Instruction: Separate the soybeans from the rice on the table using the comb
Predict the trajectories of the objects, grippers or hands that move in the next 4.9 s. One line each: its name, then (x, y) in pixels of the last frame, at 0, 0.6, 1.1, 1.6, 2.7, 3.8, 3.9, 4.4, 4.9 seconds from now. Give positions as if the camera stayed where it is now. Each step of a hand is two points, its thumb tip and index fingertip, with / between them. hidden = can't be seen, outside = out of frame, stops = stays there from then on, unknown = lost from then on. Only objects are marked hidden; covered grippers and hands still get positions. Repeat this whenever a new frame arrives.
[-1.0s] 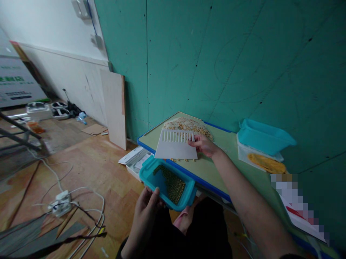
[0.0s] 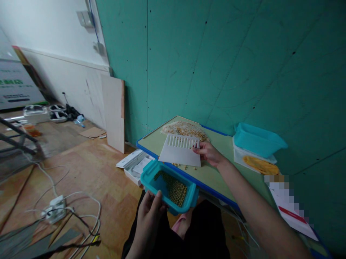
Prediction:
white slotted plastic comb: (181, 150) (189, 152) (193, 154) (205, 160) (218, 185) (201, 172) (200, 171) (186, 173) (166, 165)
teal plastic container with soybeans: (169, 186) (174, 190) (175, 190) (178, 192) (187, 198) (169, 185) stops
left hand: (161, 192)/(162, 195) (166, 195)/(166, 197) (167, 196)/(167, 198) (170, 197)/(171, 199) (179, 199)/(179, 201) (160, 186)/(159, 192) stops
right hand: (191, 150)/(192, 149) (200, 152)/(199, 150) (205, 156)/(204, 154) (218, 164)/(216, 162) (233, 197)/(231, 198) (213, 181)/(210, 181) (212, 181)/(209, 181) (200, 181)/(193, 177) (185, 174)/(174, 168)

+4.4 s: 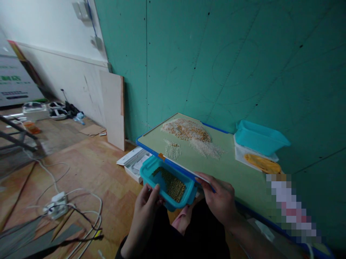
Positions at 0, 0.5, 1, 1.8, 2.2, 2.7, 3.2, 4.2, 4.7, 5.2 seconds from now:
white slotted plastic comb: (187, 171) (166, 163) (164, 157) (197, 154) (207, 150) (190, 134) (182, 136) (184, 136) (184, 137) (181, 139)
right hand: (202, 179)/(194, 175) (185, 172)/(174, 166) (182, 169)/(173, 163) (212, 164)/(206, 162) (218, 161)/(215, 159) (197, 139)/(198, 138) (189, 137)/(191, 136) (192, 136)/(193, 136) (191, 137)/(193, 138) (188, 139)/(191, 139)

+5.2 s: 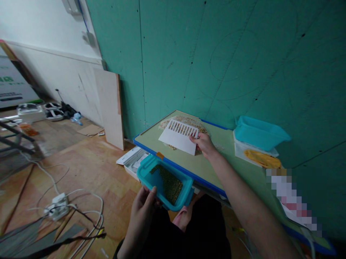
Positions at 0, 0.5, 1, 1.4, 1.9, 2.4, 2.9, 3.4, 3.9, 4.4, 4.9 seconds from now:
white slotted plastic comb: (179, 137) (177, 138) (177, 139) (177, 141) (194, 150) (200, 160) (194, 158) (180, 154) (169, 155) (139, 137) (152, 139)
teal plastic container with soybeans: (165, 183) (165, 183) (165, 183) (166, 181) (168, 183) (170, 184) (167, 181) (157, 175) (158, 177) (155, 184) (154, 184)
left hand: (156, 188)/(156, 193) (156, 188)/(156, 192) (156, 187)/(156, 192) (156, 184)/(156, 188) (159, 185)/(158, 192) (162, 184)/(161, 191) (158, 182)/(157, 188) (149, 177)/(148, 183) (150, 181)/(149, 185) (151, 187)/(151, 189) (153, 188)/(153, 187)
right hand: (187, 137)/(189, 136) (185, 137)/(187, 137) (185, 140)/(187, 138) (186, 144)/(187, 141) (204, 155)/(204, 153) (211, 169)/(210, 169) (205, 169)/(204, 171) (190, 160)/(189, 160) (183, 166)/(179, 163) (146, 150)/(143, 142) (147, 152)/(150, 144)

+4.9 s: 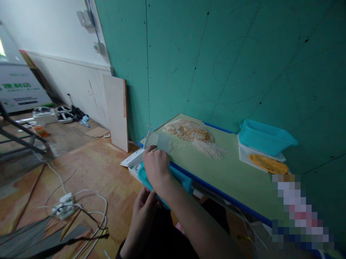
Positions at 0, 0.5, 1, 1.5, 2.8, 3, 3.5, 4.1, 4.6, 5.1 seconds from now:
white slotted plastic comb: (157, 142) (170, 146) (188, 148) (206, 145) (177, 144) (190, 146) (199, 141) (198, 138) (195, 136) (194, 135)
teal plastic container with soybeans: (158, 186) (162, 185) (165, 184) (165, 184) (164, 184) (165, 184) (166, 184) (163, 176) (158, 179) (159, 179)
left hand: (157, 189)/(157, 189) (158, 189)/(158, 192) (157, 189)/(158, 190) (157, 189)/(157, 191) (156, 188)/(156, 191) (156, 189)/(156, 192) (157, 190)/(157, 192) (155, 177)/(155, 180) (149, 182)/(149, 189) (151, 185)/(151, 191)
right hand: (152, 154)/(155, 146) (172, 160)/(171, 152) (199, 163)/(194, 157) (214, 157)/(215, 157) (189, 159)/(185, 155) (203, 163)/(197, 157) (204, 151)/(205, 155) (203, 142)/(204, 142) (201, 140)/(201, 142) (199, 139)/(200, 142)

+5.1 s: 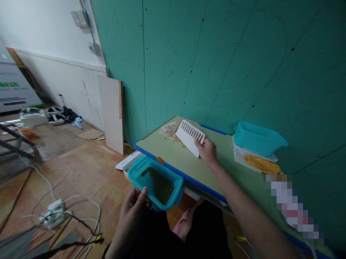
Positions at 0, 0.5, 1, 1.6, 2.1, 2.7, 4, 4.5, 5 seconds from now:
white slotted plastic comb: (190, 137) (190, 138) (189, 138) (187, 137) (183, 134) (178, 132) (174, 134) (174, 135) (175, 139)
right hand: (195, 141)/(196, 144) (196, 140)/(197, 144) (195, 141)/(196, 143) (193, 140)/(194, 143) (189, 138)/(189, 139) (184, 134)/(185, 135) (182, 135)/(181, 135) (182, 137)/(183, 139) (183, 141)/(183, 142)

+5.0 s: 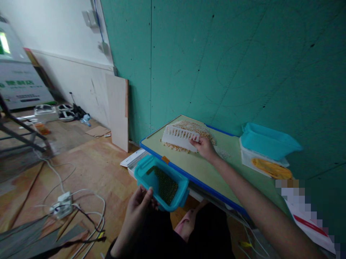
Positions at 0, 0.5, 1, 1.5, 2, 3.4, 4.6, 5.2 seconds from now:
white slotted plastic comb: (181, 138) (181, 137) (173, 134) (176, 139) (175, 138) (188, 143) (180, 147) (180, 151)
left hand: (152, 190)/(153, 194) (152, 190)/(154, 193) (147, 188)/(146, 195) (143, 186)/(141, 193) (142, 187)/(141, 194) (151, 190)/(150, 195) (154, 190)/(154, 197) (153, 189)/(153, 197)
right hand: (189, 141)/(189, 142) (189, 140)/(189, 140) (181, 135)/(182, 135) (184, 139)/(187, 139) (185, 142)/(184, 142) (196, 149)/(195, 149) (190, 150)/(190, 150) (191, 155)/(190, 155)

